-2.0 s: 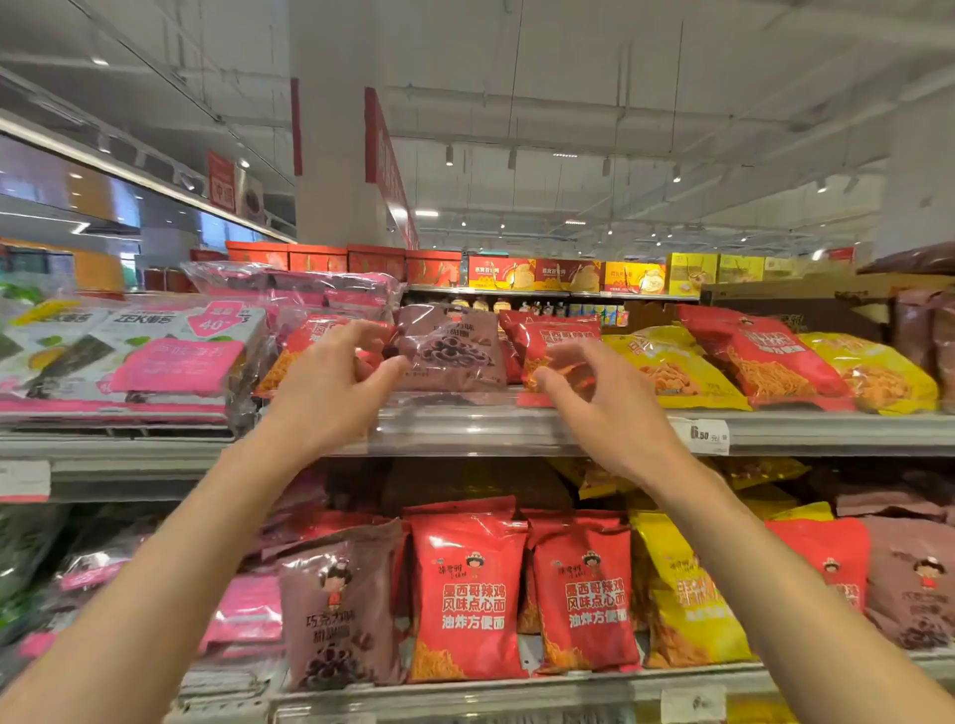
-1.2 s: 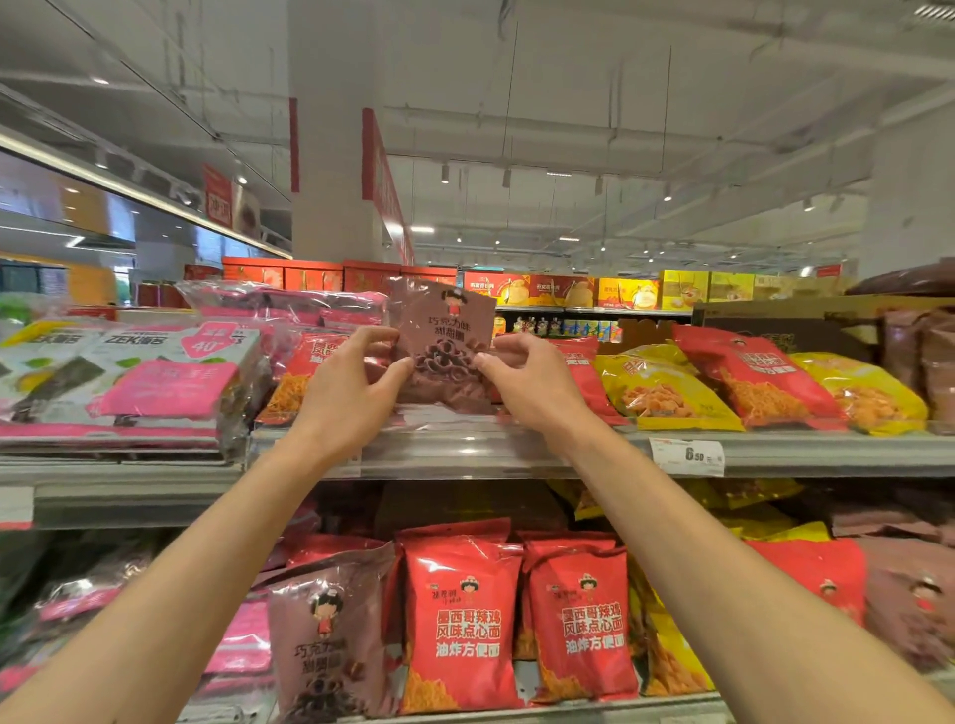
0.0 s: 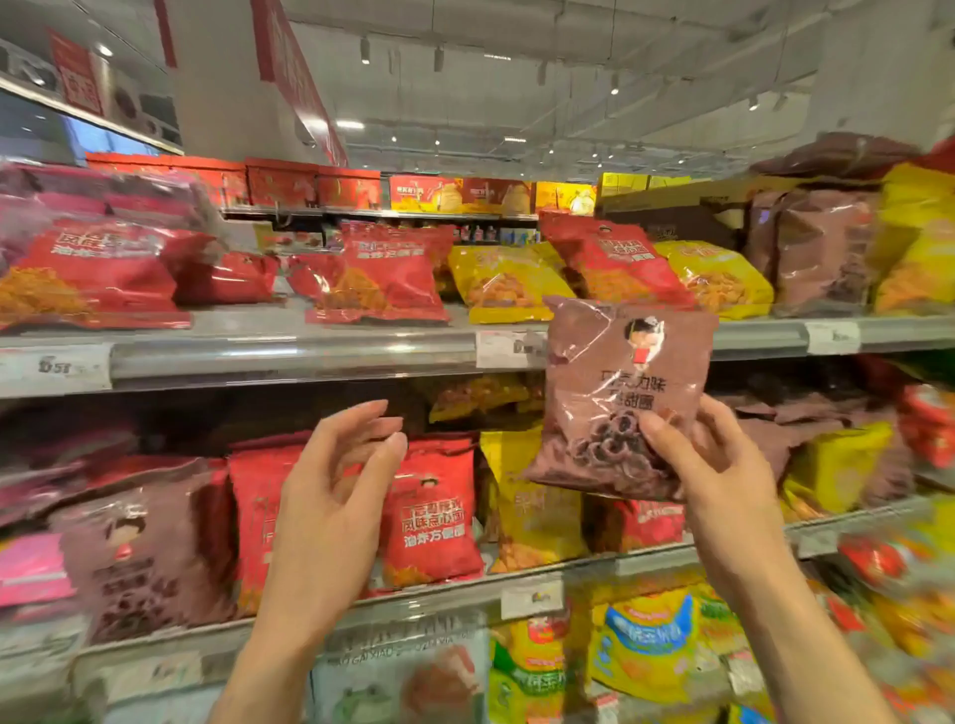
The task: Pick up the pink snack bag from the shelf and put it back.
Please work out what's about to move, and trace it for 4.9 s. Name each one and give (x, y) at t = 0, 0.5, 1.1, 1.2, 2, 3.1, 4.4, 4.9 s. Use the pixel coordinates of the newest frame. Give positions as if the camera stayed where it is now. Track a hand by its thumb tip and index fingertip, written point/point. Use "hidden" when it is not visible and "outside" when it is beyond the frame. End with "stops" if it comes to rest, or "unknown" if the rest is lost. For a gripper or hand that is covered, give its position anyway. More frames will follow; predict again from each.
pink-brown chocolate snack bag: (624, 397) (857, 391) outside outside outside outside (921, 246) (921, 246)
yellow snack bag: (916, 239) (916, 239) (916, 239) (916, 239) (916, 239) (919, 228) (883, 304) (762, 393)
left hand: (398, 446)/(393, 411) (695, 412)/(663, 383) (792, 363)/(778, 337) (814, 355)/(794, 330) outside outside/(931, 179) (904, 315)/(890, 325) (790, 411)/(759, 420)
right hand: (649, 429)/(657, 393) (897, 410)/(876, 382) outside outside outside outside outside (930, 458)/(919, 445)

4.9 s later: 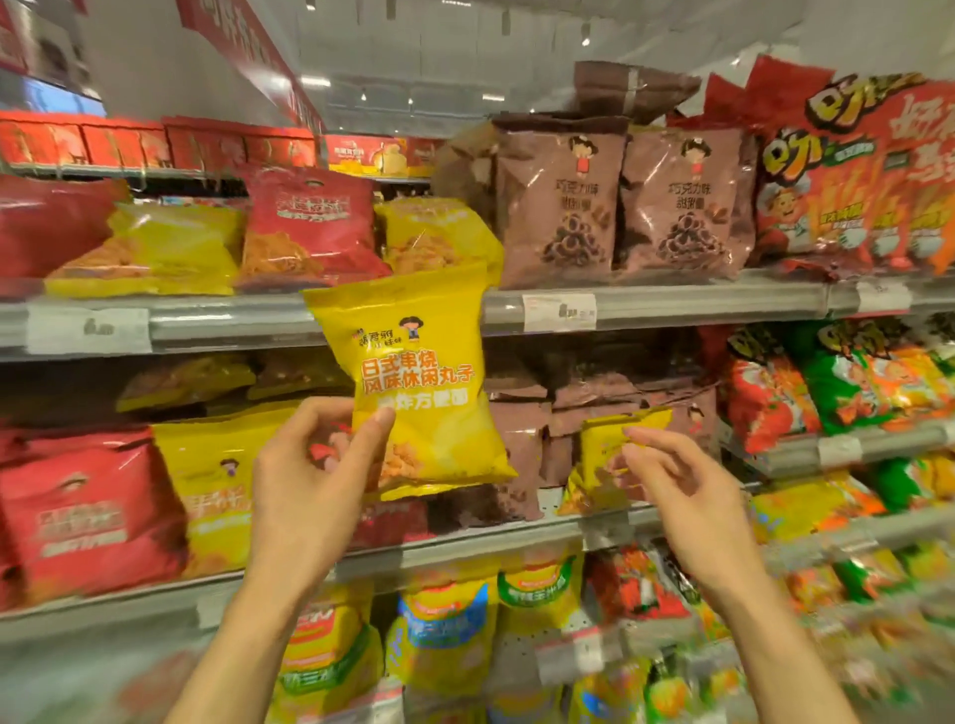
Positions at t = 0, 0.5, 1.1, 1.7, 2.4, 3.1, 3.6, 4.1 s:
yellow snack bag: (418, 381) (367, 374) (193, 282) (63, 187) (80, 186) (293, 225) (303, 235) (297, 237)
red snack bag: (307, 227) (307, 227) (307, 227) (291, 223) (301, 175) (428, 205) (418, 219) (407, 220)
left hand: (392, 406)/(379, 415) (333, 405)/(326, 415) (140, 301)/(134, 317) outside (10, 174)/(15, 188) (276, 210)/(250, 211) (291, 236)/(290, 213) (170, 234)/(169, 214)
right hand: (627, 454)/(622, 439) (605, 429)/(601, 412) (456, 334)/(455, 317) (300, 232)/(357, 253) (337, 168)/(356, 168) (474, 202)/(481, 211) (453, 204)/(471, 204) (448, 219)/(451, 213)

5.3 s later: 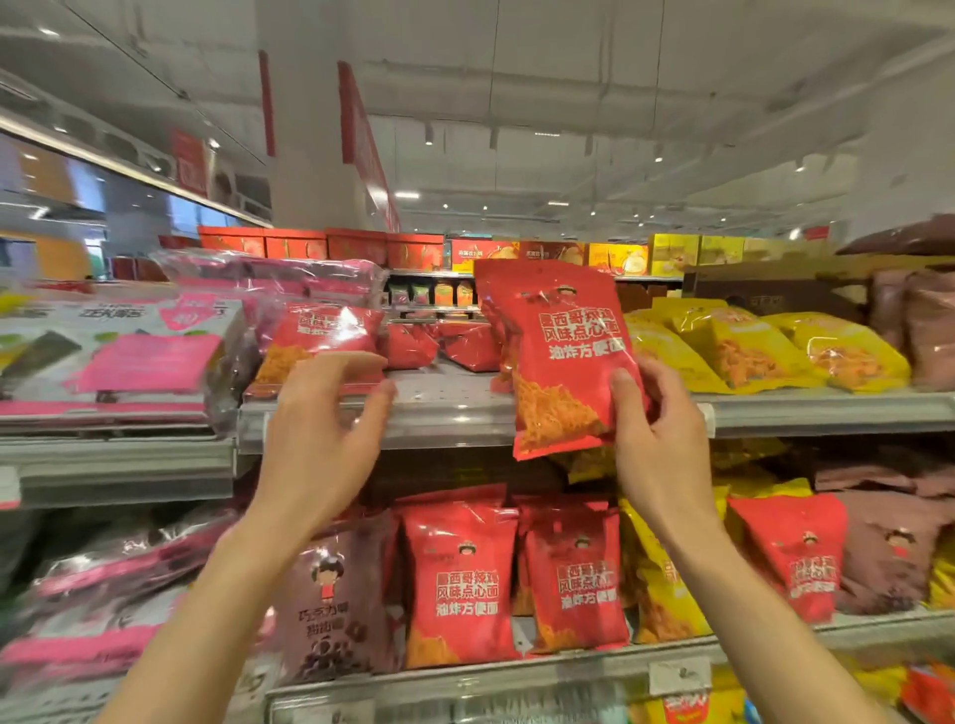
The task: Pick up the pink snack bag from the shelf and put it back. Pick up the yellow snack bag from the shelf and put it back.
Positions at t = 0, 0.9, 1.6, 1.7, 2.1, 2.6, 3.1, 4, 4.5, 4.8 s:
red snack bag: (564, 355) (449, 343) (456, 346) (445, 347) stops
pink-brown chocolate snack bag: (334, 600) (334, 600) (334, 600) (334, 600) (334, 600) (334, 600) (336, 594) (408, 609) (626, 713) outside
left hand: (387, 383)/(386, 369) (432, 344)/(429, 313) (448, 351)/(439, 325) (432, 353)/(428, 326) (345, 462)/(350, 445) (291, 669)/(283, 649) (302, 634)/(287, 610) (343, 659)/(343, 625) outside/(448, 706) (586, 719)/(584, 699)
right hand: (623, 365)/(618, 356) (526, 332)/(531, 308) (542, 357)/(545, 333) (552, 356)/(551, 334) (572, 449)/(568, 433) (528, 665)/(522, 653) (392, 631)/(393, 595) (421, 637)/(442, 595) outside/(647, 713) outside

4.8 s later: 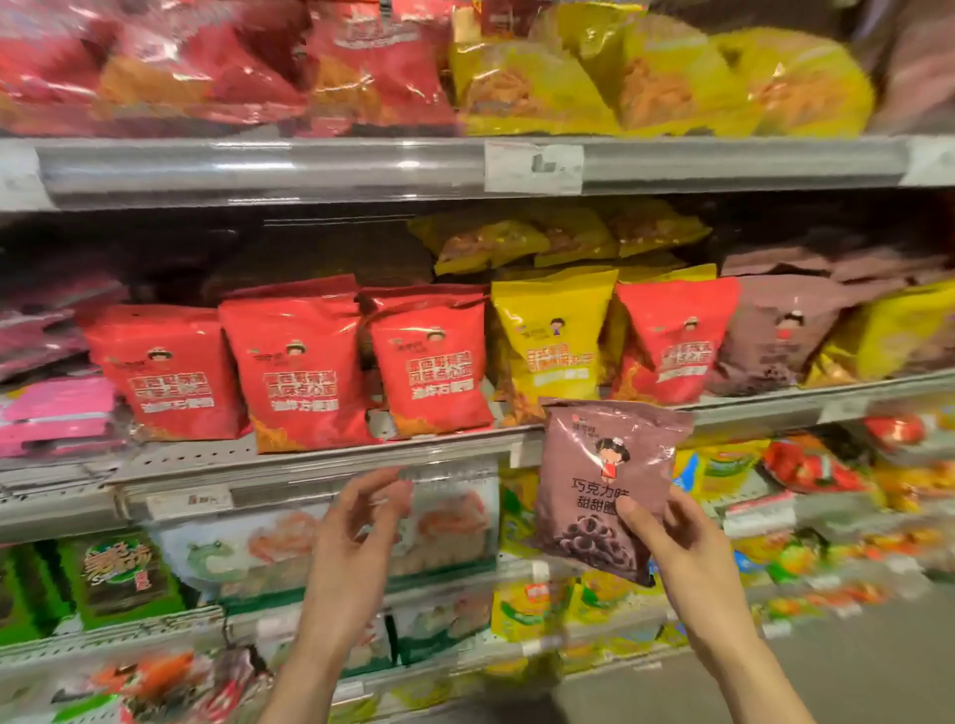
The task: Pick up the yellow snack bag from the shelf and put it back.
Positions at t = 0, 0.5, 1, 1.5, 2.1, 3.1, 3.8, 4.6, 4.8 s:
pink-brown chocolate snack bag: (606, 487) (843, 464) (916, 437) outside outside (885, 329) (876, 341) stops
yellow snack bag: (892, 334) (892, 334) (892, 334) (892, 334) (922, 317) (849, 331) (826, 345) (651, 369) (627, 366)
left hand: (403, 490)/(406, 474) (645, 456)/(633, 443) (730, 404)/(714, 397) (837, 376)/(815, 367) (937, 317)/(902, 312) (856, 333)/(832, 326) (830, 350)/(811, 342) (647, 371)/(627, 365) (624, 369)/(604, 361)
right hand: (621, 507)/(621, 493) (843, 488)/(844, 477) (921, 457)/(911, 453) outside outside (900, 336)/(874, 329) (897, 348)/(918, 346) (799, 376)/(797, 371) (718, 364)/(714, 345)

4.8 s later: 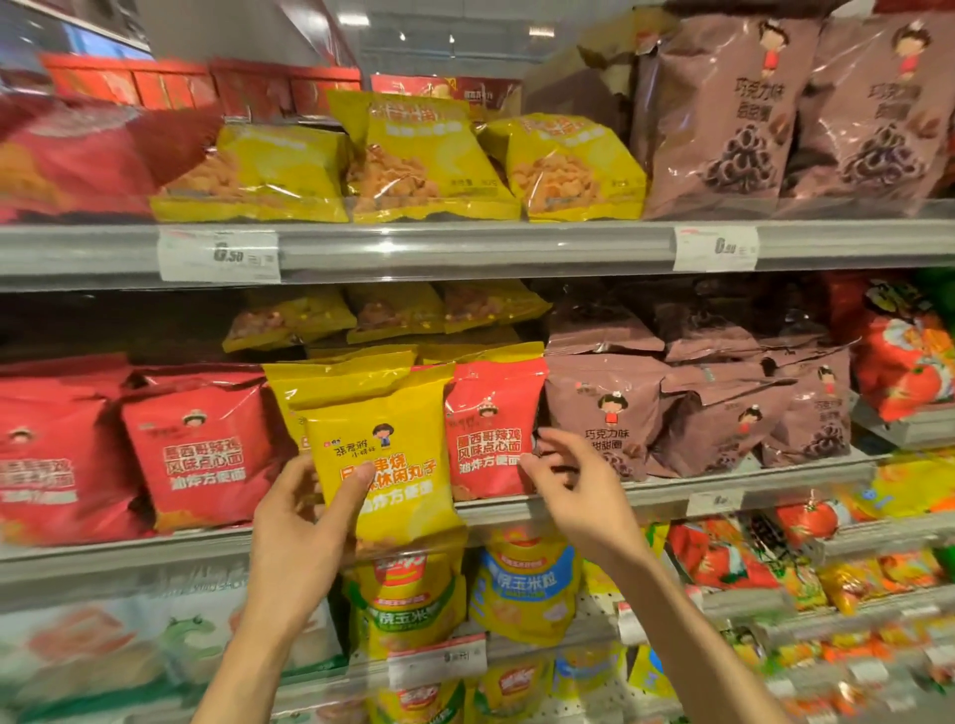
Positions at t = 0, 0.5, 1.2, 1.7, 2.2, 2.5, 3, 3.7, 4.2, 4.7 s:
yellow snack bag: (384, 463) (355, 464) (460, 428) (491, 433) stops
red snack bag: (491, 427) (496, 422) (587, 428) (606, 448) (616, 483) (597, 543) (555, 567) (201, 567) outside outside
left hand: (366, 469)/(358, 457) (336, 470)/(329, 458) (448, 412)/(418, 443) (480, 426)/(464, 434) (441, 458)/(424, 425) (382, 521)/(380, 502) (319, 588)/(320, 566) outside/(18, 555) outside outside
right hand: (524, 455)/(534, 432) (514, 419)/(524, 408) (619, 419)/(612, 407) (629, 443)/(626, 427) (634, 484)/(629, 466) (615, 550)/(605, 520) (563, 561)/(565, 547) (159, 596)/(257, 542) outside/(6, 477) (13, 508)/(67, 460)

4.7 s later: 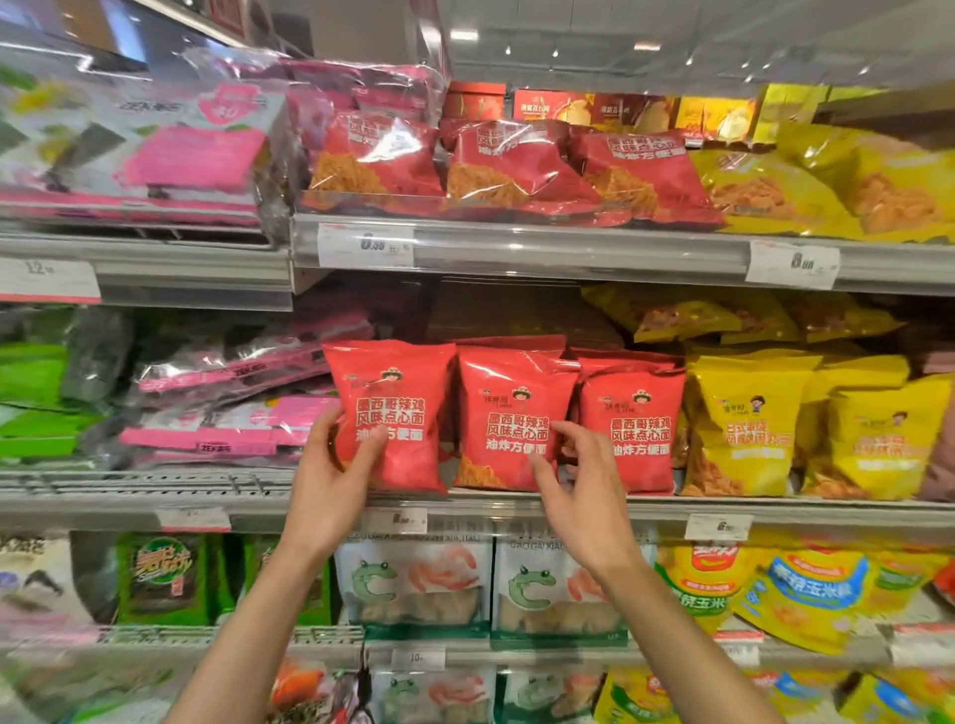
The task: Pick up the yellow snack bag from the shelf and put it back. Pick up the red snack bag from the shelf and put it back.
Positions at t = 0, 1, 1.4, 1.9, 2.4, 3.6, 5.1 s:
yellow and blue corn snack pouch: (806, 591) (806, 591) (806, 591) (806, 591) (806, 591) (806, 591) (865, 645)
left hand: (384, 425)/(356, 398) (410, 440)/(361, 394) (388, 448)/(341, 403) (465, 555)/(460, 533) (648, 610)/(646, 598) (817, 587)/(807, 576) (924, 618)/(875, 587)
right hand: (536, 454)/(553, 420) (511, 464)/(546, 402) (535, 463)/(550, 422) (678, 597)/(669, 581) (882, 662)/(864, 643) outside/(953, 620) (942, 619)/(927, 634)

